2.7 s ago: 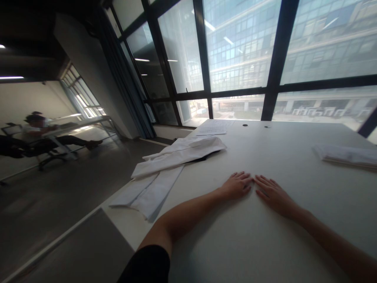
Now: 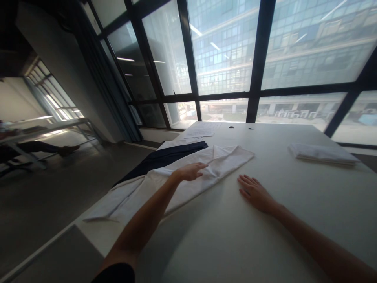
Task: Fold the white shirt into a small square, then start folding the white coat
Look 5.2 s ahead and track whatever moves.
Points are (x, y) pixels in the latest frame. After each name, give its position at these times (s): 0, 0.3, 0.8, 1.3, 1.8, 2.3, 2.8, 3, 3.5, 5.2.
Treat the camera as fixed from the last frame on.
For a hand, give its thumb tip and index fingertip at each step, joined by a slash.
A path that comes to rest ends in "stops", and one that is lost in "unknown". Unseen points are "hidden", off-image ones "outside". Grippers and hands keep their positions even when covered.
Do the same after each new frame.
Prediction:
white long-sleeved shirt: (200, 173) (203, 172) (234, 189) (244, 188) (245, 181) (247, 179) (246, 176) (248, 167) (250, 156) (242, 162)
left hand: (202, 175)/(210, 167) (193, 182)/(197, 174) (238, 213)/(233, 194) (241, 158)/(244, 154) (237, 144)/(236, 145) (231, 178)/(237, 171) (230, 198)/(232, 186) (237, 186)/(237, 175) (243, 171)/(241, 163) (211, 159)/(208, 160)
right hand: (241, 189)/(237, 179) (241, 189)/(237, 178) (251, 176)/(248, 171) (256, 178)/(251, 174) (255, 177)/(250, 173) (248, 185)/(246, 176) (241, 197)/(244, 182) (247, 183)/(247, 171) (251, 171)/(254, 163) (250, 174)/(253, 165)

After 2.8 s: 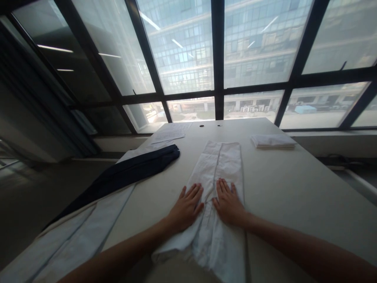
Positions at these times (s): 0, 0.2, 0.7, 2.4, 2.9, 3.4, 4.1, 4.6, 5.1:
white long-sleeved shirt: (214, 178) (216, 167) (218, 156) (211, 162) (215, 160) (217, 162) (215, 169) (215, 173) (218, 172)
left hand: (204, 204)/(205, 189) (210, 188)/(209, 176) (214, 171)/(213, 162) (182, 164)/(179, 166) (203, 168)/(203, 161) (203, 168)/(204, 161) (203, 180)/(202, 170) stops
right hand: (215, 198)/(215, 182) (219, 182)/(219, 170) (222, 169)/(224, 160) (221, 172)/(223, 163) (235, 159)/(236, 153) unknown

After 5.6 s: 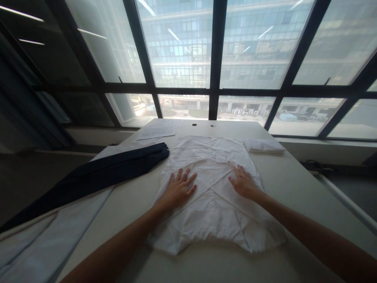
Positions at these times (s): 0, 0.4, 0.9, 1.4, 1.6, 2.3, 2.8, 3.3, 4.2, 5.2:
white long-sleeved shirt: (211, 177) (212, 168) (212, 166) (213, 168) (214, 170) (212, 171) (214, 173) (214, 173) (210, 173) (215, 177)
left hand: (195, 186)/(196, 175) (197, 175)/(196, 165) (196, 171)/(197, 171) (196, 203)/(196, 194) (197, 212)/(199, 206) (210, 204)/(216, 191) (216, 217)/(222, 197) (216, 217)/(221, 198) (215, 217)/(220, 200) (188, 178)/(189, 175)
right hand: (230, 176)/(233, 166) (229, 174)/(234, 165) (228, 171)/(232, 163) (231, 201)/(228, 187) (232, 205)/(225, 196) (214, 193)/(210, 183) (215, 208)/(213, 191) (216, 208)/(213, 192) (227, 159)/(227, 159) (206, 185)/(200, 183)

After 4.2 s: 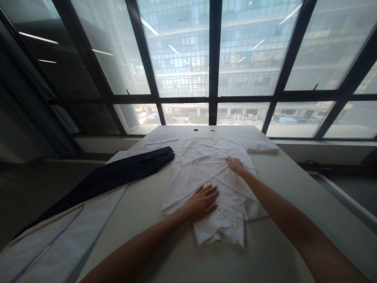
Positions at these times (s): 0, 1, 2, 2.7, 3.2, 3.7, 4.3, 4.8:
left hand: (217, 207)/(221, 193) (193, 174)/(193, 172) (148, 158)/(148, 152) (162, 185)/(166, 173) unknown
right hand: (227, 159)/(227, 159) (209, 179)/(204, 179) (214, 180)/(213, 176) (214, 181)/(212, 176) (214, 181)/(212, 176) (214, 181)/(212, 175) (191, 168)/(192, 163) (238, 151)/(234, 148)

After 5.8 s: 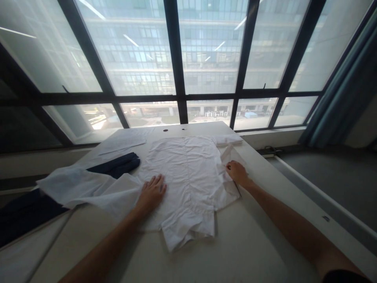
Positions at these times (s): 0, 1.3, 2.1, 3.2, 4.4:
left hand: (164, 185)/(165, 177) (164, 185)/(164, 177) (177, 191)/(180, 180) (188, 196)/(186, 183) (197, 212)/(201, 194)
right hand: (229, 167)/(228, 168) (241, 156)/(240, 157) (185, 181)/(189, 171) (201, 188)/(203, 177) (200, 206)/(194, 192)

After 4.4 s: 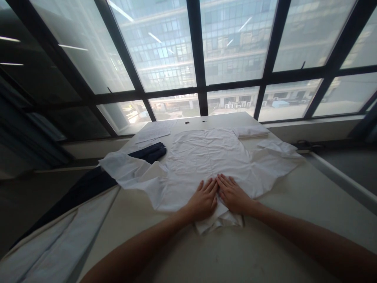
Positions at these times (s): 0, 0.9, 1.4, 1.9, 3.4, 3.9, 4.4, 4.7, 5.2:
right hand: (220, 193)/(214, 180) (226, 182)/(221, 173) (225, 185)/(221, 175) stops

